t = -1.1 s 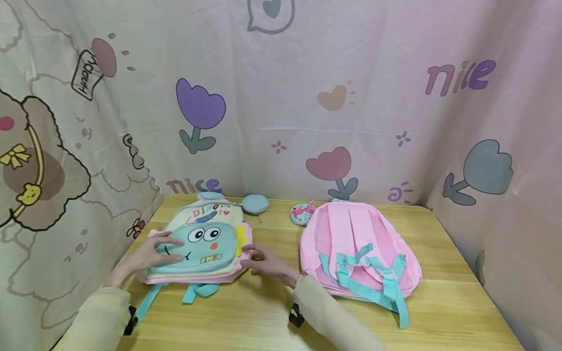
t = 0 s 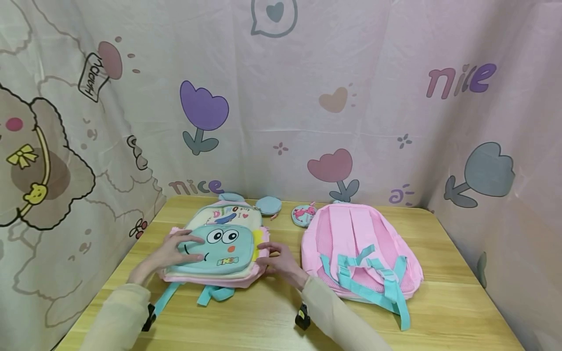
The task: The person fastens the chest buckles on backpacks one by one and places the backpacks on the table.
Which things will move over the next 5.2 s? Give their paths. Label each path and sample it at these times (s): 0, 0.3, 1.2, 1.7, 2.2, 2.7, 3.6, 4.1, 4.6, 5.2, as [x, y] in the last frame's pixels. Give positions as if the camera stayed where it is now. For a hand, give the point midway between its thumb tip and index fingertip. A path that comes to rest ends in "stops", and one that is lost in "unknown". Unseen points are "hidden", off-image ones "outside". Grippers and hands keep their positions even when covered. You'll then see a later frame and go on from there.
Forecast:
pink backpack with teal cartoon dinosaur pocket: [217, 246] [217, 245] [222, 243] [226, 241] [229, 239] [235, 233] [247, 225] [248, 219] [244, 222] [239, 222]
left hand: [195, 253] [196, 252] [203, 247] [207, 243] [214, 234] [220, 224] [229, 191] [223, 180] [223, 178] [219, 176]
right hand: [250, 257] [251, 256] [257, 248] [258, 241] [256, 233] [256, 218] [244, 185] [243, 172] [232, 188] [228, 194]

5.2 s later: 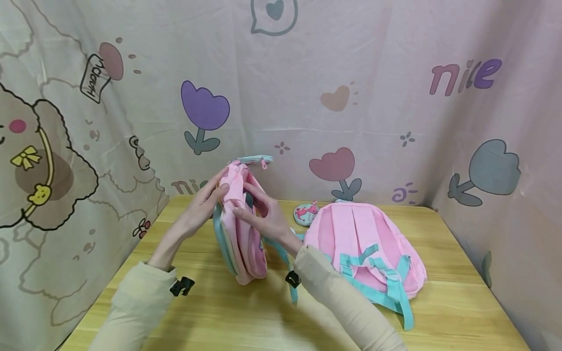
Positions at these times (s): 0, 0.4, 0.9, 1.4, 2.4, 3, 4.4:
pink backpack with teal cartoon dinosaur pocket: [241, 222] [236, 224] [230, 226] [224, 229] [226, 238] [230, 246] [237, 251]
left hand: [220, 176] [216, 178] [201, 184] [192, 188] [181, 216] [180, 239] [192, 251]
right hand: [230, 194] [229, 202] [231, 219] [237, 232] [259, 248] [264, 251] [272, 249]

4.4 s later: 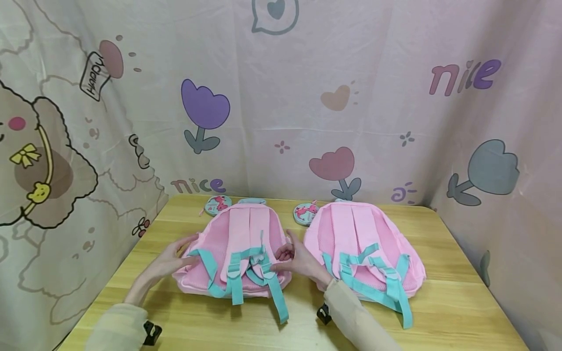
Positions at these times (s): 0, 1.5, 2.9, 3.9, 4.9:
left hand: [192, 250] [230, 237] [225, 239] [226, 256] [220, 261]
right hand: [272, 248] [265, 264] [265, 265] [262, 262] [249, 266]

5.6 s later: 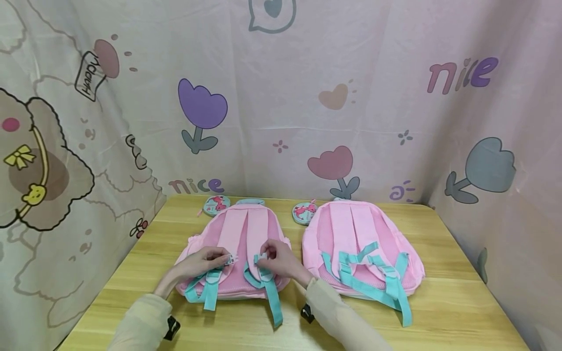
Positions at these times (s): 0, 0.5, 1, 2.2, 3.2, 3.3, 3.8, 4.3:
left hand: [221, 266] [221, 265] [221, 265] [224, 266] [236, 261] stops
right hand: [253, 262] [248, 263] [247, 252] [248, 266] stops

